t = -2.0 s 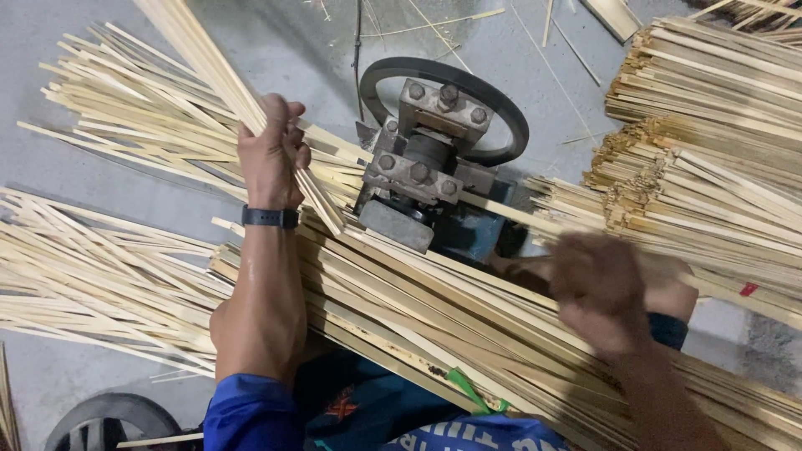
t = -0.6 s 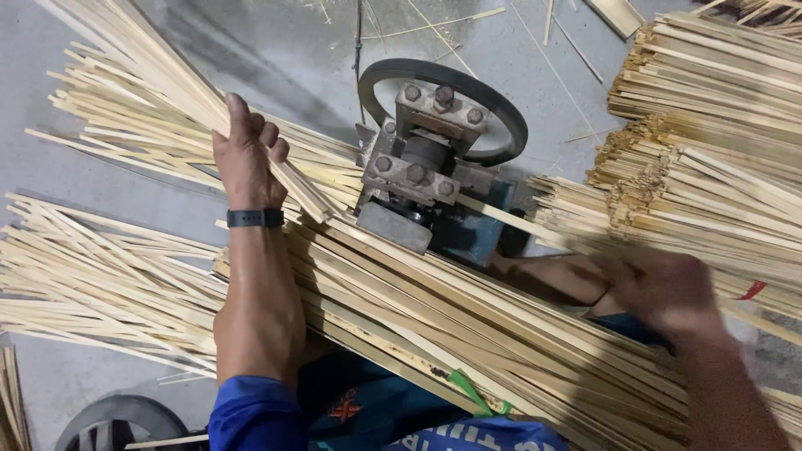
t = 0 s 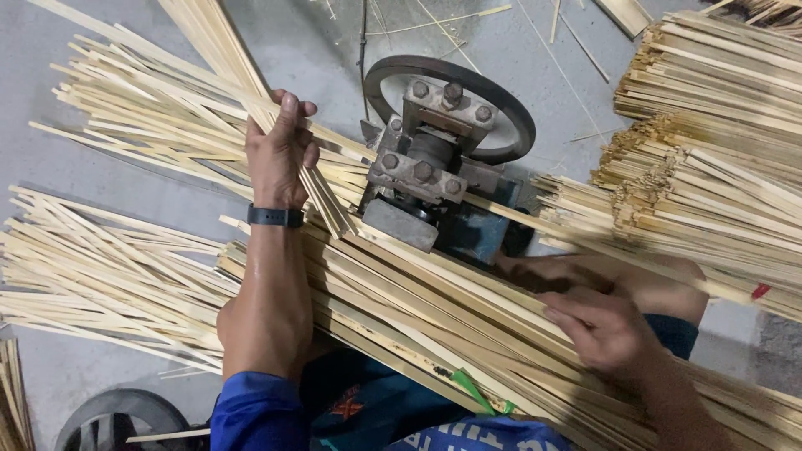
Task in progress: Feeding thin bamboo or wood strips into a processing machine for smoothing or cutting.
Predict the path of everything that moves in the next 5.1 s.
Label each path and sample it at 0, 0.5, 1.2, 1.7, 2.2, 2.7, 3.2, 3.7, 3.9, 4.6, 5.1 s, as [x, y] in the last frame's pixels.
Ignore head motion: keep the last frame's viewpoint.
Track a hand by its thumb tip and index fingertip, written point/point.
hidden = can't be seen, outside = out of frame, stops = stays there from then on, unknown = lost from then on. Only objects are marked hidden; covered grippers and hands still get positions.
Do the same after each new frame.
handful of thin bamboo strips: [251, 94] [252, 96] [206, 103] [242, 91] [209, 105] [241, 100] [239, 98] [261, 96] [257, 91] [215, 104] [249, 95]
flat bamboo strip: [363, 152] [190, 75] hidden hidden hidden hidden hidden hidden hidden hidden hidden
flat bamboo strip: hidden [667, 331] [680, 274] [565, 235] [363, 132] [221, 82] hidden hidden hidden hidden hidden
flat bamboo strip: hidden hidden hidden hidden hidden [672, 270] [523, 216] [338, 126] [214, 72] hidden hidden
flat bamboo strip: hidden hidden hidden hidden hidden hidden hidden hidden hidden [667, 275] [372, 158]
left hand: [288, 96]/[282, 95] [282, 95]/[284, 98] [248, 94]/[256, 112] [259, 101]/[268, 99] [258, 92]/[245, 94] [268, 90]/[273, 103] [276, 96]/[273, 107] [300, 94]/[292, 98] [292, 93]/[289, 97] [251, 95]/[260, 106] [287, 97]/[285, 103]
right hand: [553, 315]/[548, 305] [710, 331]/[699, 325] [743, 282]/[741, 286] [587, 276]/[587, 266] [581, 306]/[576, 294] [706, 282]/[717, 294] [563, 286]/[569, 275] [551, 327]/[553, 315] [580, 327]/[580, 312] [711, 308]/[707, 299] [541, 309]/[542, 295]

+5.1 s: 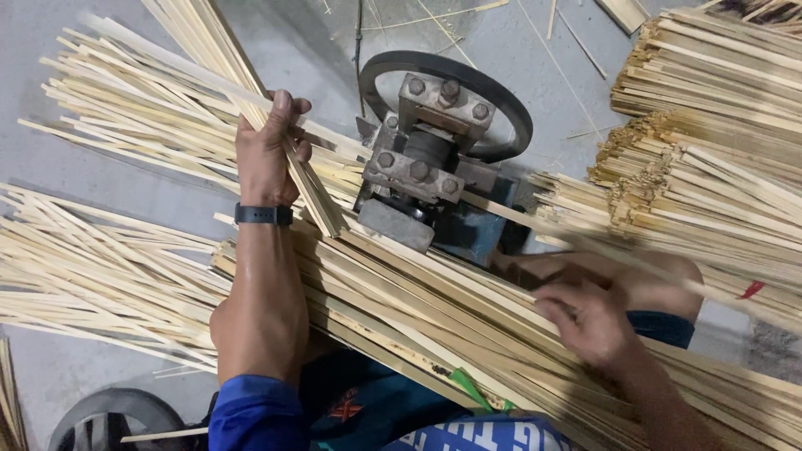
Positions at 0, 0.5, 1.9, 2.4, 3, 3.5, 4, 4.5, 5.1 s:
handful of thin bamboo strips: [244, 90] [251, 90] [253, 92] [242, 86] [232, 85] [187, 91] [240, 91] [255, 93] [229, 88]
flat bamboo strip: [370, 155] [266, 101] hidden hidden hidden hidden hidden hidden hidden
flat bamboo strip: hidden hidden [332, 134] [186, 73] [157, 65] hidden hidden hidden hidden
flat bamboo strip: hidden hidden hidden hidden hidden [664, 269] [566, 239] [338, 139] [185, 81]
left hand: [283, 93]/[282, 99] [288, 90]/[288, 95] [295, 97]/[284, 93] [288, 96]/[279, 95] [269, 91]/[268, 96] [220, 88]/[238, 105] [290, 104]/[272, 103] [297, 99]/[287, 98] [260, 88]/[264, 99]
right hand: [538, 308]/[540, 293] [639, 338]/[644, 327] [575, 314]/[567, 306] [528, 320]/[528, 301] [591, 307]/[598, 292] [734, 291]/[725, 297] [613, 273]/[625, 256] [560, 296]/[568, 290] [694, 323]/[687, 320]

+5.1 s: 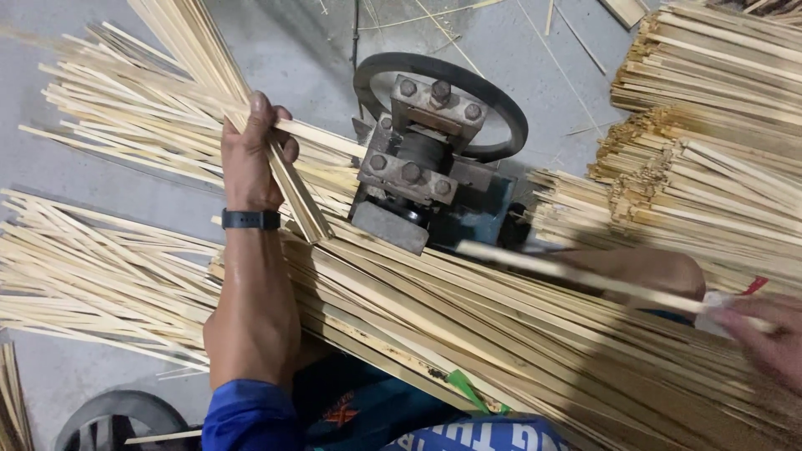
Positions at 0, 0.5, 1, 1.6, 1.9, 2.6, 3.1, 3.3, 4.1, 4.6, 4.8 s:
handful of thin bamboo strips: [226, 94] [218, 97] [244, 98] [244, 96] [212, 91] [244, 102] [246, 100] [227, 95] [224, 101] [234, 98] [214, 97]
flat bamboo strip: [677, 302] [618, 255] [362, 154] [182, 77] hidden hidden hidden hidden hidden hidden hidden
flat bamboo strip: hidden hidden hidden hidden [697, 279] [480, 202] [259, 110] [174, 78] hidden hidden hidden
flat bamboo strip: hidden hidden hidden hidden hidden hidden [670, 317] [698, 290] [472, 200] [206, 83] [188, 85]
flat bamboo strip: hidden hidden hidden hidden hidden hidden hidden hidden hidden [683, 299] [670, 271]
left hand: [255, 94]/[261, 104] [264, 106]/[266, 118] [295, 107]/[281, 105] [279, 96]/[280, 103] [242, 94]/[258, 110] [295, 114]/[279, 102] [284, 104]/[276, 102] [265, 99]/[263, 102] [283, 109]/[265, 102] [275, 101]/[269, 101] [251, 100]/[253, 105]
right hand: [700, 321]/[694, 319] [630, 273]/[636, 253] [563, 294]/[566, 284] [652, 338]/[639, 318] [745, 319]/[733, 315] [548, 297]/[566, 301] [663, 318]/[660, 314] [739, 311]/[734, 321] [534, 298]/[532, 288] [701, 316]/[703, 305] [708, 306]/[702, 286]

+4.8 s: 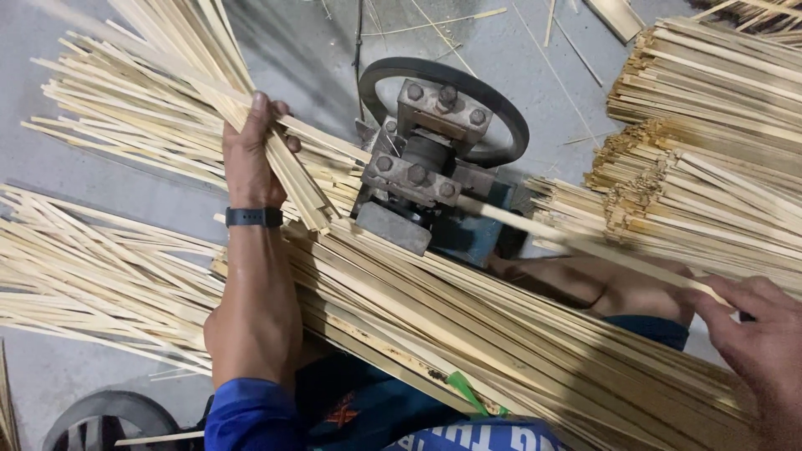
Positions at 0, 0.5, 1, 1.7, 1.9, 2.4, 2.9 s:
handful of thin bamboo strips: [219, 90] [214, 100] [240, 95] [199, 93] [212, 91] [253, 99] [253, 98]
flat bamboo strip: [664, 276] [523, 222] [299, 125] hidden hidden hidden hidden
flat bamboo strip: hidden hidden hidden [685, 295] [656, 282] [469, 202] [200, 74]
flat bamboo strip: hidden hidden hidden hidden hidden [651, 346] [665, 312]
left hand: [257, 95]/[258, 100] [271, 103]/[262, 101] [293, 107]/[275, 98] [242, 91]/[255, 106] [264, 101]/[260, 106] [301, 113]/[281, 99] [293, 104]/[282, 98]
right hand: [701, 311]/[695, 291] [548, 297]/[553, 275] [552, 313]/[560, 308] [715, 322]/[717, 327] [676, 302]/[678, 284] [541, 298]/[543, 295] [713, 314]/[710, 321]

